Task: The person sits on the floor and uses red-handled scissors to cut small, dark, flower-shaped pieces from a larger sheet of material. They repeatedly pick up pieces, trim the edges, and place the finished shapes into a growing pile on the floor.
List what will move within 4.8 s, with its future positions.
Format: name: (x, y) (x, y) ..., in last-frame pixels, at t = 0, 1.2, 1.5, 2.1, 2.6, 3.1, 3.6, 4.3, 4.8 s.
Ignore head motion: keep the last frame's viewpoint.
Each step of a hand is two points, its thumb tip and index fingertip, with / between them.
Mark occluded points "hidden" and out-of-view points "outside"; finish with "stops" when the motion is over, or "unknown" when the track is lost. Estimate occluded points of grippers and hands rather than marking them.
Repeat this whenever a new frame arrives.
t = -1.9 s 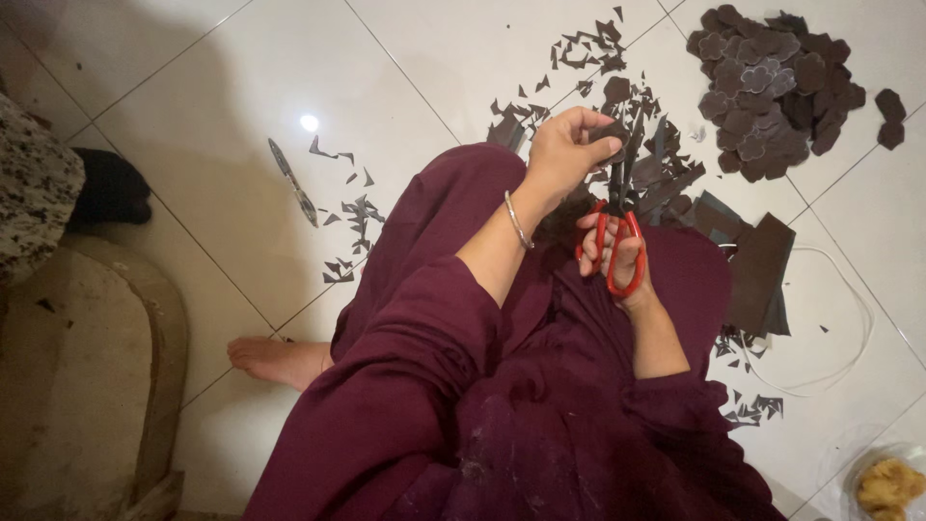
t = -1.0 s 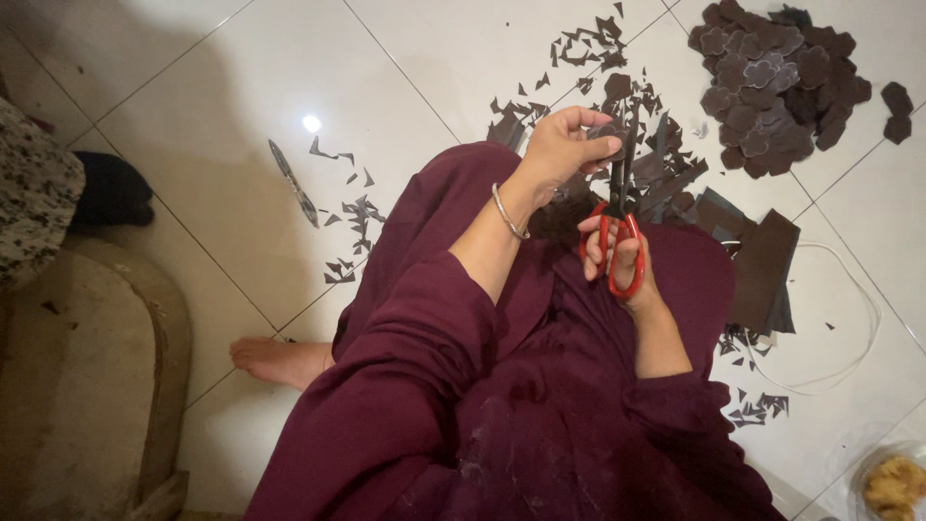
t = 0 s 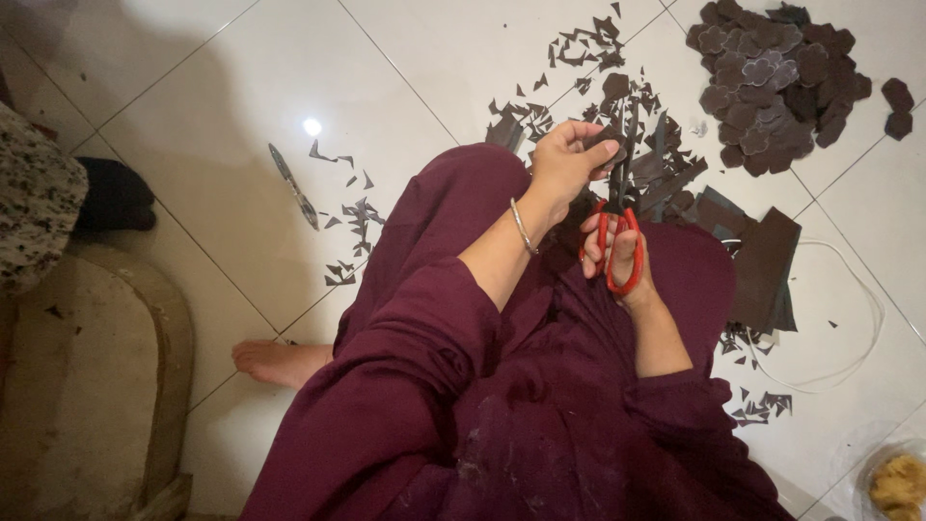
right hand: (638, 243)/(586, 229) (636, 241)/(582, 223) (638, 242)/(579, 210) (632, 244)/(575, 212) (630, 243)/(576, 213) (631, 244)/(575, 214) (641, 244)/(579, 229) stops

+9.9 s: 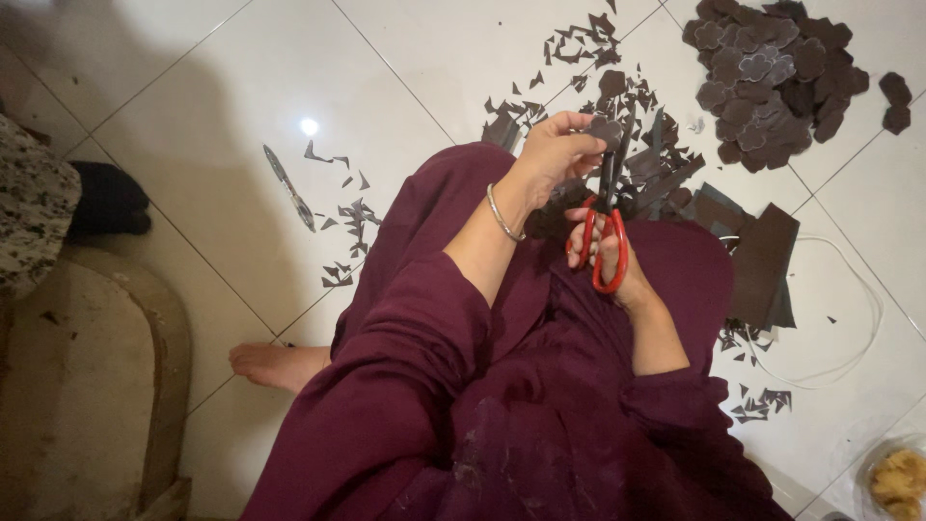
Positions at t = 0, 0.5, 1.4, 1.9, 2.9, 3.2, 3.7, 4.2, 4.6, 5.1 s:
red-handled scissors: (605, 203) (608, 203) (609, 204) (612, 207) (675, 204) (666, 203) (662, 208) (671, 200) (682, 191) (683, 192)
dark flower-shaped piece: (605, 133) (605, 139) (601, 142) (604, 145) (578, 148) (561, 151) hidden hidden hidden hidden
pen: (289, 188) (289, 188) (289, 188) (289, 188) (289, 188) (289, 188) (289, 188) (289, 188) (312, 187) (327, 176)
left hand: (601, 142)/(601, 125) (601, 147)/(595, 135) (602, 155)/(595, 145) (602, 157)/(596, 146) (569, 131)/(590, 136) (559, 140)/(566, 147) (773, 32)/(763, 10) (381, 160)/(351, 106) (362, 192)/(351, 171) (383, 164)/(389, 144)
right hand: (618, 242)/(569, 214) (626, 246)/(570, 215) (636, 245)/(574, 222) (639, 246)/(580, 229) (734, 217)/(653, 215) (723, 217)/(645, 205) (720, 218)/(643, 212) (726, 209)/(655, 208) (732, 199)/(666, 205) (730, 197)/(666, 206)

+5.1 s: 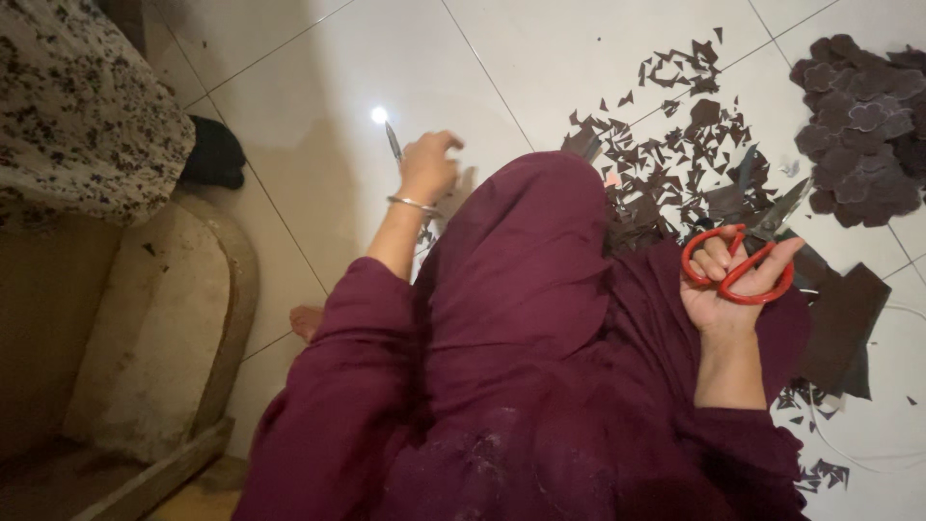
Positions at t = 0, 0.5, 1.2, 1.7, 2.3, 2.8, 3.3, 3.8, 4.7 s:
red-handled scissors: (757, 236) (753, 237) (736, 235) (735, 238) (731, 232) (727, 232) (727, 222) (661, 214) (672, 220)
dark piece with flower outline: hidden hidden hidden hidden hidden (678, 225) (650, 193) (645, 126) (671, 149)
dark crumpled offcut: hidden hidden (660, 118) (645, 139) hidden hidden hidden hidden hidden
left hand: (451, 161)/(460, 143) (661, 239)/(680, 221) (645, 143)/(653, 98) (625, 167)/(647, 127) (639, 167)/(646, 162) (674, 229)/(680, 231) (666, 200)/(661, 185) (652, 132)/(646, 113) (682, 159)/(686, 134)
right hand: (809, 250)/(735, 248) (798, 242)/(728, 248) (756, 235)/(714, 238) (748, 236)/(710, 236) (734, 230)/(699, 231) (691, 231)/(685, 235) (677, 228)/(683, 221) (648, 259)/(636, 224) (675, 264)/(636, 224)

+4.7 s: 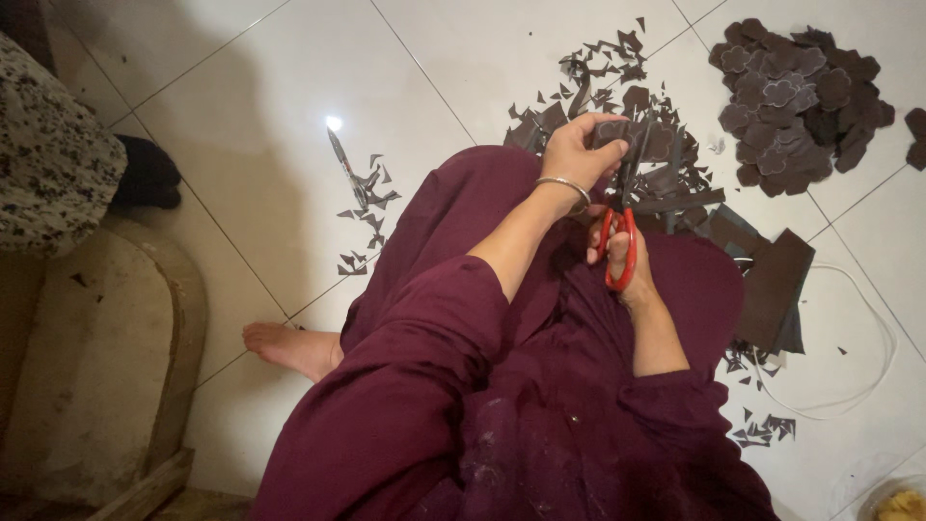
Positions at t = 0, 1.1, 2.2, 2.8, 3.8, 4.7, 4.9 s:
left hand: (624, 145)/(626, 121) (617, 143)/(616, 115) (607, 136)/(603, 123) (618, 150)/(611, 135) stops

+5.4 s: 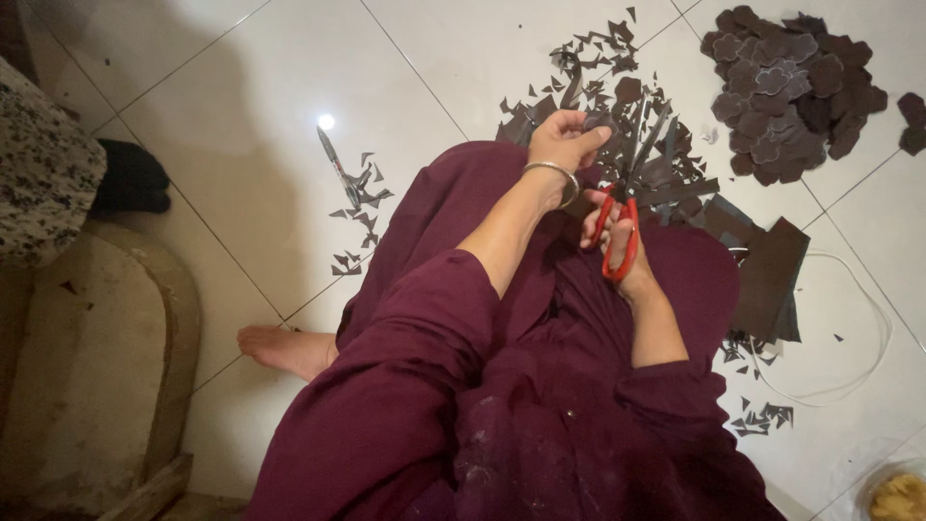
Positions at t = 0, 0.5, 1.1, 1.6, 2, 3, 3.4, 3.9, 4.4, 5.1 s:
dark piece with flower outline: (596, 127) (611, 134) stops
left hand: (606, 132)/(593, 122) (616, 144)/(603, 127) (618, 150)/(611, 129) (617, 148)/(608, 124) (615, 146)/(606, 120) (612, 151)/(608, 123) (616, 155)/(614, 131) (613, 156)/(614, 131) (613, 152)/(609, 131) (610, 146)/(611, 127)
right hand: (629, 226)/(589, 194) (619, 235)/(583, 200) (630, 235)/(583, 204) (630, 237)/(590, 220) (630, 235)/(583, 207) (628, 230)/(585, 215) (634, 234)/(589, 215) (633, 235)/(586, 221) (641, 222)/(591, 210) (626, 233)/(582, 205)

